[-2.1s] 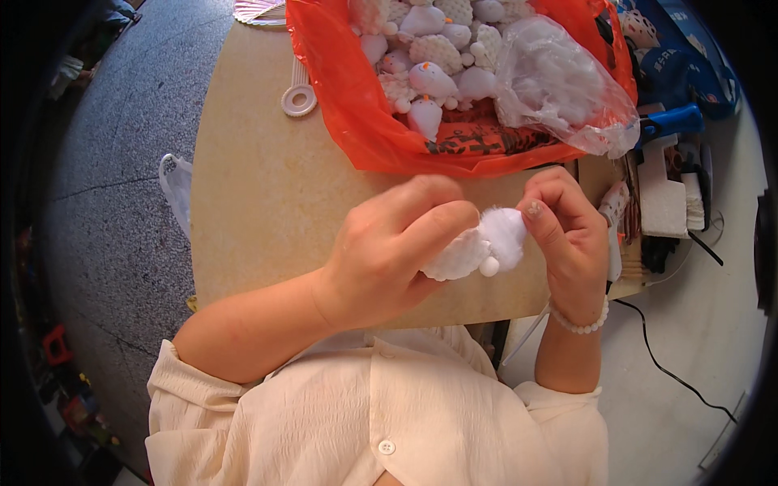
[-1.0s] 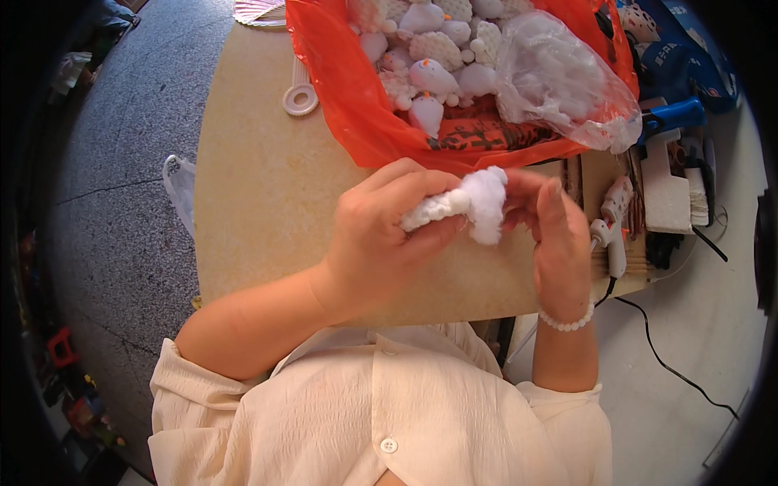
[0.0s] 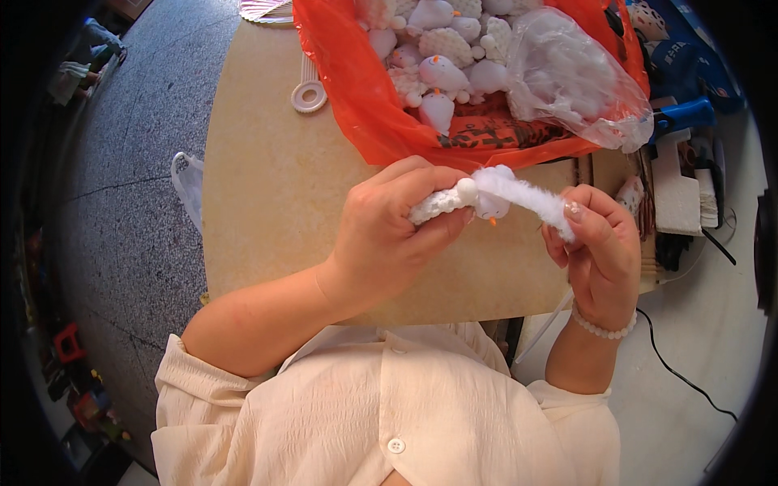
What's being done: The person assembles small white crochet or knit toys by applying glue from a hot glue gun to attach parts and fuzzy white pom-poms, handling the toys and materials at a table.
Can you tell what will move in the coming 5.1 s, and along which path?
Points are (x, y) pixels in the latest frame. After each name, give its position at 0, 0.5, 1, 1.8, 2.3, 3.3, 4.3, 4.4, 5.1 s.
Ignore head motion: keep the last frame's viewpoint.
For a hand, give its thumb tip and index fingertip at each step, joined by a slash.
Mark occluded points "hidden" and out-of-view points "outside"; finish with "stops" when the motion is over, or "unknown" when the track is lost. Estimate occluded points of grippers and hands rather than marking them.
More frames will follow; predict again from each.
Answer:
white knit snowman toy: (462, 198) (457, 191) (443, 185) (425, 180) (416, 171) (395, 191) (390, 202) (391, 203) (405, 228)
white fuzzy strip: (525, 196) (520, 194) (509, 190) (492, 180) (481, 168) (456, 167) (447, 163) (447, 163) (439, 218)
left hand: (463, 212)/(465, 187) (452, 206)/(459, 183) (450, 202)/(450, 176) (433, 198)/(432, 174) (426, 183)/(429, 170) (402, 195)/(411, 185) (393, 194)/(403, 194) (394, 196)/(404, 194) (413, 245)/(413, 229)
right hand: (576, 208)/(560, 220) (569, 212)/(555, 227) (554, 216)/(544, 233) (532, 209)/(523, 232) (507, 203)/(499, 233) (454, 206)/(447, 236) (427, 210)/(446, 210) (428, 210)/(445, 210) (434, 250)/(440, 182)

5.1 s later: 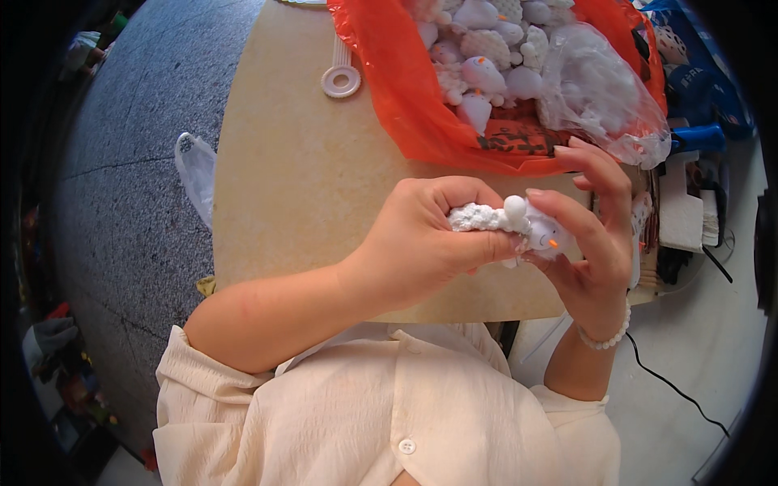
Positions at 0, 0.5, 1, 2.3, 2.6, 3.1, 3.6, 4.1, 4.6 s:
white knit snowman toy: (508, 222) (508, 228) (508, 220) (553, 229) (550, 211) (537, 242) (541, 242) (536, 231) (526, 253)
white fuzzy strip: (545, 216) (530, 214) (540, 213) (583, 227) (570, 192) (539, 219) (542, 220) (544, 210) (534, 240)
white hot glue gun: (639, 225) (639, 225) (639, 225) (639, 225) (639, 225) (639, 225) (639, 225) (638, 234) (656, 297)
left hand: (517, 241)/(512, 224) (510, 250)/(501, 233) (517, 239)/(511, 226) (537, 195)/(551, 227) (546, 198)/(537, 193) (520, 229)/(525, 213) (535, 230)/(528, 221) (529, 221)/(524, 215) (517, 232)/(520, 228)
right hand: (530, 247)/(554, 182) (536, 232)/(551, 220) (566, 258)/(552, 203) (582, 248)/(612, 199) (571, 233)/(586, 191) (544, 251)/(564, 221) (545, 247)/(561, 219) (633, 273)/(653, 244) (645, 317)/(635, 287)

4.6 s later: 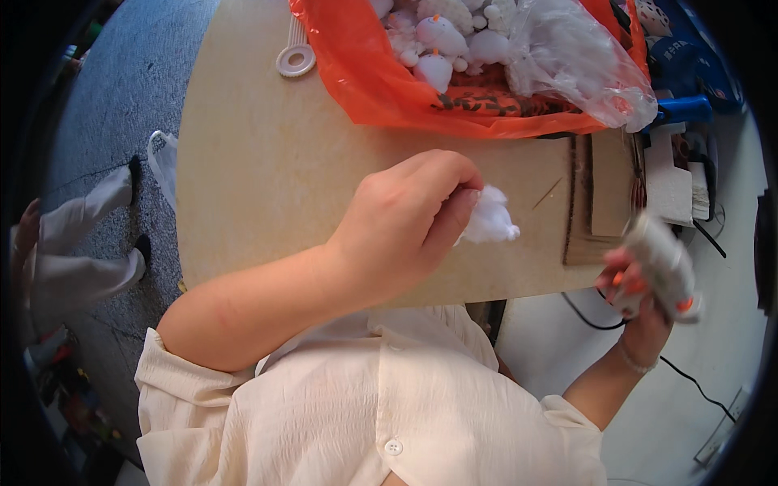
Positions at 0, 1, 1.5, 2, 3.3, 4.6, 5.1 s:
white knit snowman toy: (480, 219) (462, 230) (457, 229) (468, 226) (478, 194) (544, 308) hidden
white fuzzy strip: (489, 200) (469, 208) (463, 207) (473, 207) (484, 181) (586, 309) hidden
white hot glue gun: (656, 267) (573, 268) (597, 309) (617, 202) stops
left hand: (466, 192)/(469, 186) (446, 205)/(451, 200) (447, 205)/(450, 200) (450, 196)/(451, 192) (459, 211)/(481, 191) (536, 360)/(583, 360) unknown
right hand: (644, 292)/(629, 256) (529, 292)/(548, 265) (563, 311)/(579, 275) (610, 219)/(631, 192) (489, 210)/(489, 177) (616, 385)/(681, 307) unknown

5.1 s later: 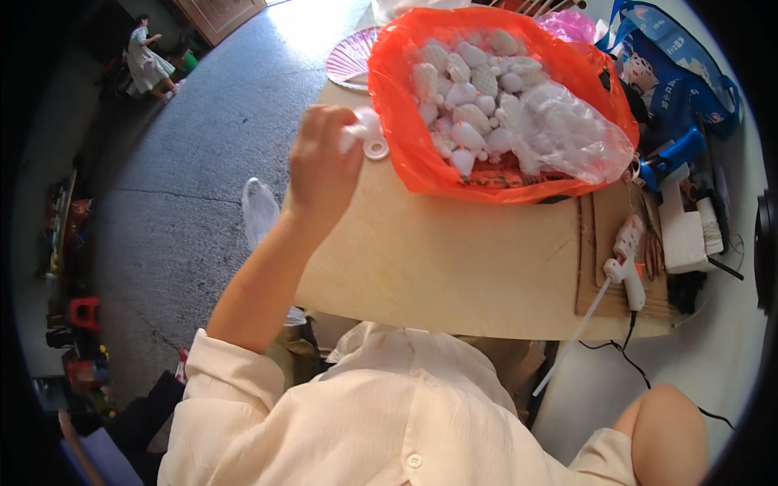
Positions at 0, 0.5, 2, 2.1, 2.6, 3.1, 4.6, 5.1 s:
white knit snowman toy: (359, 130) hidden (433, 143) (433, 143) (349, 173) (345, 139) (353, 155) (353, 155)
white fuzzy strip: (367, 122) hidden (440, 124) (440, 124) (357, 151) (350, 122) (361, 134) (361, 134)
white hot glue gun: (626, 258) (626, 258) (625, 242) (622, 243) (624, 253) hidden (591, 226) (591, 226)
white knit snowman toy: hidden hidden hidden hidden hidden hidden (483, 243) (459, 208)
left hand: (354, 137)/(344, 124) (454, 125)/(450, 107) (538, 181)/(554, 165) (530, 216)/(547, 199) (342, 193)/(329, 168) (354, 121)/(346, 88) (461, 247)/(487, 233) (459, 204)/(465, 189)

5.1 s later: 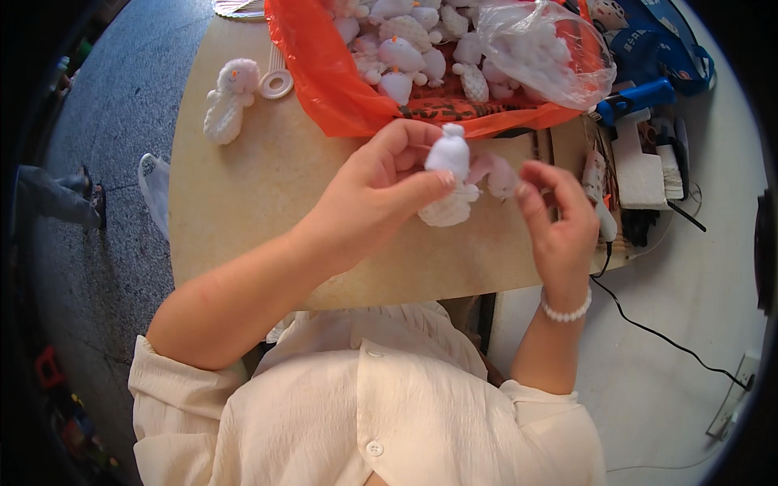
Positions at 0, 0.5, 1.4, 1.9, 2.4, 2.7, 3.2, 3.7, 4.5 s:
white hot glue gun: (597, 188) (597, 188) (597, 188) (595, 184) (631, 208) (547, 227) (511, 226) (508, 221) (511, 214)
white knit snowman toy: (447, 177) (430, 158) (431, 156) (465, 178) (464, 175) (450, 170) (440, 171) stops
white fuzzy strip: (496, 173) (483, 187) (468, 195) (503, 199) (503, 199) (503, 199) (503, 199) (503, 199) hidden
left hand: (454, 174)/(451, 137) (451, 192)/(437, 120) (448, 184)/(442, 118) (463, 200)/(461, 158) (442, 192)/(452, 170) (429, 182)/(439, 161) (418, 186)/(428, 165) unknown
right hand: (514, 190)/(530, 170) (482, 187)/(486, 168) (478, 186)/(477, 164) (613, 216)/(613, 183) (635, 240)/(609, 217) (580, 265)/(526, 260) (527, 262)/(495, 236) (521, 259)/(494, 236) (537, 257)/(505, 244)

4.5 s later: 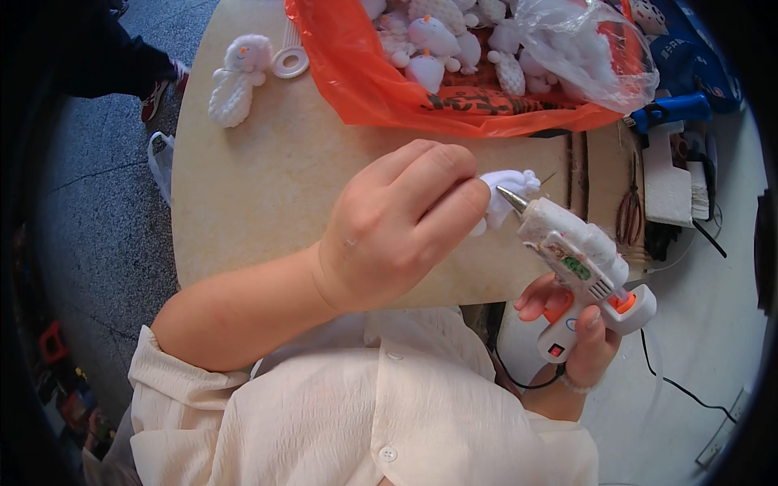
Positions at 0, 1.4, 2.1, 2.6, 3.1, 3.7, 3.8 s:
white hot glue gun: (574, 261) (613, 170) stops
white knit snowman toy: (492, 199) (497, 180) (500, 195) (499, 189) (504, 199) (515, 181) (495, 196)
white fuzzy strip: hidden (550, 168) (520, 186) (502, 188) (506, 201) (505, 168) (514, 209)
left hand: (449, 212)/(479, 190) (450, 188)/(474, 173) (460, 226)/(480, 197) (464, 217)/(489, 186) (459, 211)/(491, 180) (497, 174)/(514, 181) (498, 198)/(507, 195)
right hand: (595, 319)/(553, 286) (556, 169)/(558, 169) (532, 194)/(541, 197) (512, 213)/(518, 205) (512, 233)/(516, 216) (630, 221)/(647, 188) (578, 218)/(585, 178)

